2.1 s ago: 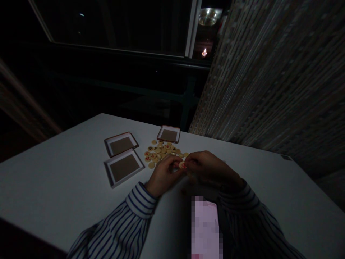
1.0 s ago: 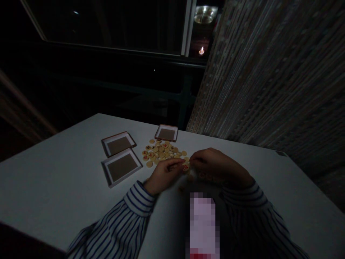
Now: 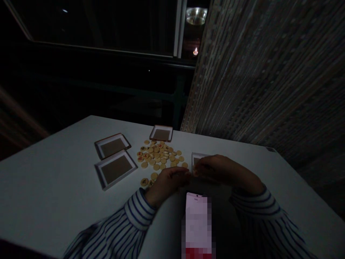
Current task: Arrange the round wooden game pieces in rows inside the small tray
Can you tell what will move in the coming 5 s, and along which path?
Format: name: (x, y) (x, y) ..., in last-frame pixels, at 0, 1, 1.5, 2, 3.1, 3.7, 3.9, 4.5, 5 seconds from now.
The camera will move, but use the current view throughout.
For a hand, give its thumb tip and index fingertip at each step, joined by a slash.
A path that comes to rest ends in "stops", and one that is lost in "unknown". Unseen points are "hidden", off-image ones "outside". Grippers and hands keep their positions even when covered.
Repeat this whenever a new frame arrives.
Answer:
round wooden piece with red character: (190, 164) (209, 152) (211, 148) (210, 150) (207, 161) (207, 163) stops
left hand: (191, 174)/(191, 173) (206, 152)/(206, 150) (209, 148)/(209, 146) (206, 149)/(206, 149) (188, 161)/(188, 161) (190, 161)/(189, 161) stops
right hand: (201, 168)/(199, 173) (216, 155)/(207, 150) (212, 152)/(207, 146) (209, 153)/(206, 147) (208, 162)/(208, 162) (208, 164)/(208, 165) (209, 163)/(208, 164) stops

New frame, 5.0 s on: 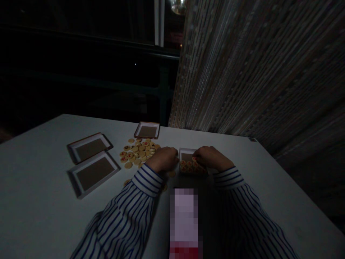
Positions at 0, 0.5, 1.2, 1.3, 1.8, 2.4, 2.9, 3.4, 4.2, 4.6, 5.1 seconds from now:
left hand: (178, 158)/(177, 158) (178, 159)/(177, 157) (178, 159)/(177, 157) (177, 159)/(177, 157) (177, 159)/(177, 157) (177, 156)/(177, 155) (169, 144)/(170, 140) (161, 134)/(162, 133) (144, 133)/(145, 134) (125, 146)/(126, 147) (123, 159)/(124, 157)
right hand: (198, 158)/(194, 157) (198, 157)/(195, 157) (200, 156)/(195, 157) (199, 157)/(194, 157) (199, 158)/(192, 159) (199, 148)/(197, 148) (198, 142)/(194, 139) (189, 132)/(184, 129) (180, 137)/(176, 135) (176, 139)/(173, 138) (162, 151)/(160, 152)

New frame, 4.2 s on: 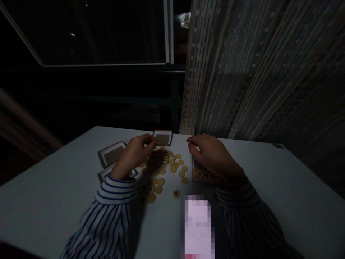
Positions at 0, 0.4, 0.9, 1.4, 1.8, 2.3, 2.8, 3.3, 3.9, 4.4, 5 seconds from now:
round wooden piece with red character: hidden hidden (143, 162) (143, 162) (143, 161) (144, 159) (149, 162) (155, 165) (164, 168) (171, 171) (191, 162)
left hand: (157, 141)/(157, 142) (141, 154)/(141, 154) (139, 165)/(140, 163) (140, 164)/(140, 165) (139, 163)/(140, 162) (146, 160)/(144, 153) (154, 163)/(152, 158) (159, 166)/(158, 161) (164, 168)/(163, 165) (173, 167)/(173, 165) (192, 161)/(194, 158)
right hand: (189, 144)/(186, 143) (186, 147)/(183, 145) (173, 158)/(172, 159) (170, 164)/(169, 164) (170, 164)/(169, 165) (171, 165)/(169, 166) (171, 164)/(169, 164) (171, 163)/(169, 161) (192, 160)/(187, 156) (197, 160)/(192, 158) (202, 159)/(196, 157)

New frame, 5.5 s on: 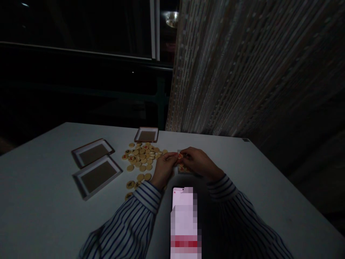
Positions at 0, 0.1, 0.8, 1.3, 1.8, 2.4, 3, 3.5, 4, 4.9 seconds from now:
round wooden piece with red character: (180, 157) (180, 156) (190, 152) (187, 155) (187, 158) (186, 158) (186, 159) (186, 159) (186, 158) hidden
left hand: (180, 155)/(180, 154) (180, 156)/(180, 155) (179, 162)/(182, 161) (178, 165)/(181, 163) (178, 165)/(181, 164) (178, 165)/(181, 164) (178, 165)/(181, 164) (178, 165)/(181, 164) (173, 159)/(177, 156) (126, 152)/(126, 147)
right hand: (181, 159)/(179, 155) (180, 160)/(179, 155) (190, 153)/(189, 151) (188, 157)/(187, 155) (188, 158)/(187, 157) (188, 158)/(186, 158) (189, 158)/(186, 159) (190, 156)/(187, 156) (189, 153)/(186, 153) (181, 157)/(179, 159)

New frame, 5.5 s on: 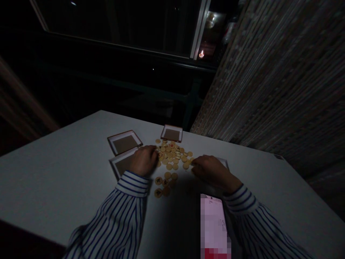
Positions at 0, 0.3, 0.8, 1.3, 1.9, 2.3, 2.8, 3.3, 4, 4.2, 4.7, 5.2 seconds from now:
round wooden game piece: (186, 165) (186, 166) (185, 165) (185, 160) (186, 170) (184, 175) hidden hidden hidden hidden hidden hidden
left hand: (156, 151)/(158, 149) (157, 151)/(159, 148) (157, 150)/(159, 148) (156, 149)/(158, 148) (156, 150)/(158, 149) (155, 150)/(158, 149) (154, 151)/(155, 148) (160, 156)/(161, 155) (156, 155)/(156, 156) (154, 157)/(154, 158) (154, 158)/(153, 160) (150, 152)/(151, 156)
right hand: (196, 168)/(193, 166) (187, 168)/(189, 166) (186, 166)/(188, 166) (186, 161)/(181, 158) (186, 174)/(185, 169) (183, 176)/(183, 173) (184, 173)/(185, 172) (175, 159)/(175, 159) (178, 160)/(177, 161) (177, 159)/(177, 161) (170, 153)/(172, 155) (163, 148)/(163, 149)

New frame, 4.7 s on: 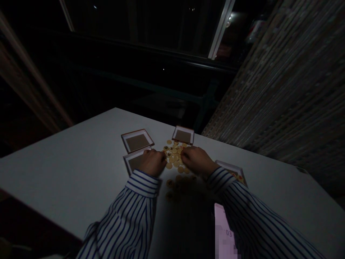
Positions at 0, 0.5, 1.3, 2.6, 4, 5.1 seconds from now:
round wooden game piece: hidden hidden (173, 145) (176, 174) hidden hidden
left hand: (166, 160)/(164, 161) (162, 153)/(162, 157) (161, 150)/(162, 153) (162, 150)/(162, 152) (163, 150)/(163, 153) (176, 155)/(176, 153)
right hand: (183, 155)/(184, 158) (176, 150)/(175, 151) (174, 147)/(171, 145) (175, 176)/(172, 175) (179, 159)/(174, 158) (178, 160)/(175, 152)

